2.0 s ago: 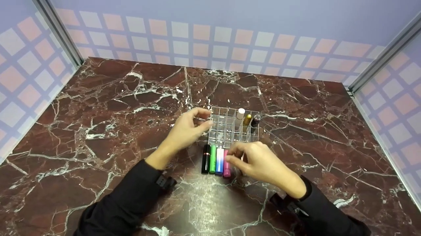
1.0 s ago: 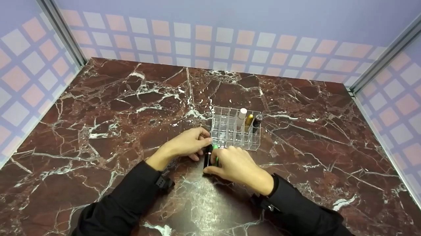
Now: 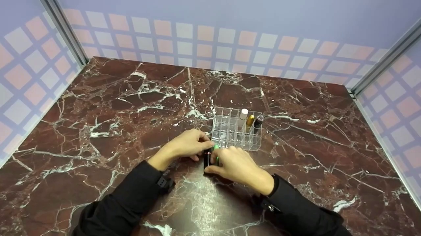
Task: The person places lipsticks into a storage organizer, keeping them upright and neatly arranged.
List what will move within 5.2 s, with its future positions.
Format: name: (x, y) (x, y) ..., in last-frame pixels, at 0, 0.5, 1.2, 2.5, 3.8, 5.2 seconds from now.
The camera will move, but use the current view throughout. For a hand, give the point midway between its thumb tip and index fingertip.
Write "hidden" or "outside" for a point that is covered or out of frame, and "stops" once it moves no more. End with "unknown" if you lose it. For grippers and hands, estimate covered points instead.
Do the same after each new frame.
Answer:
black lipstick: (207, 159) (206, 161) (206, 161) (206, 158) (209, 147) (215, 111)
left hand: (211, 143) (209, 144) (211, 146) (210, 143) (212, 134) (215, 102)
right hand: (207, 165) (207, 166) (206, 166) (205, 165) (208, 158) (217, 120)

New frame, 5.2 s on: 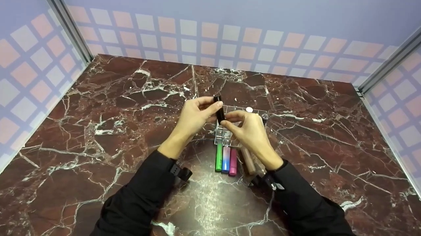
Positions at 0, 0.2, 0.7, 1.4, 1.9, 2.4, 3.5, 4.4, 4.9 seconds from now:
left hand: (219, 100) (220, 96) (223, 97) (224, 100) (226, 101) (224, 102) (223, 107) stops

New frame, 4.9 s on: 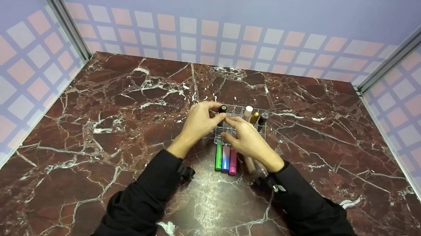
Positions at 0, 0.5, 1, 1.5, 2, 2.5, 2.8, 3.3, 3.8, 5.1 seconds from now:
green lipstick: (218, 156) (218, 156) (218, 156) (218, 156) (219, 158) (219, 158) (216, 159) (216, 160) (216, 160) (221, 144)
left hand: (222, 109) (220, 109) (211, 126) (213, 140) (215, 145) (214, 145) (213, 146) (211, 147) (212, 148) (215, 134)
right hand: (221, 123) (219, 128) (223, 155) (220, 168) (222, 165) (222, 164) (220, 163) (218, 164) (218, 164) (219, 156)

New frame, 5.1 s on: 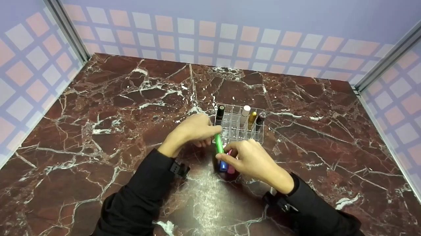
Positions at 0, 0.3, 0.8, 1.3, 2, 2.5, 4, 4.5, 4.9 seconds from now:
green lipstick: (219, 144) (220, 142) (221, 137) (223, 129) (226, 123) (226, 119) (234, 111) stops
left hand: (213, 134) (214, 132) (216, 128) (220, 120) (226, 113) (225, 108) (232, 107) stops
right hand: (217, 155) (218, 154) (218, 144) (221, 134) (225, 128) stops

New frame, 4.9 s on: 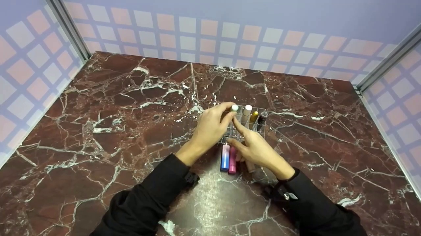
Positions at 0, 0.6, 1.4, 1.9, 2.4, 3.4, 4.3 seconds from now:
left hand: (232, 107) (231, 109) (229, 110) (229, 111) (228, 111) (228, 111) (221, 133)
right hand: (228, 125) (227, 126) (227, 126) (227, 127) (227, 127) (227, 127) (227, 160)

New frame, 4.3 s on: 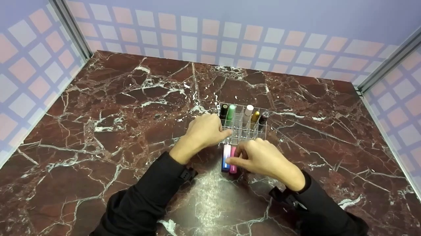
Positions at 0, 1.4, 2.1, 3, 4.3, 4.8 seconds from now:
pink and blue gradient lipstick: (226, 158) (224, 159) (223, 159) (226, 154) (230, 138) (241, 119)
left hand: (222, 132) (224, 146) (221, 146) (223, 145) (224, 129) (238, 121)
right hand: (228, 159) (231, 169) (230, 168) (225, 165) (231, 151) (237, 133)

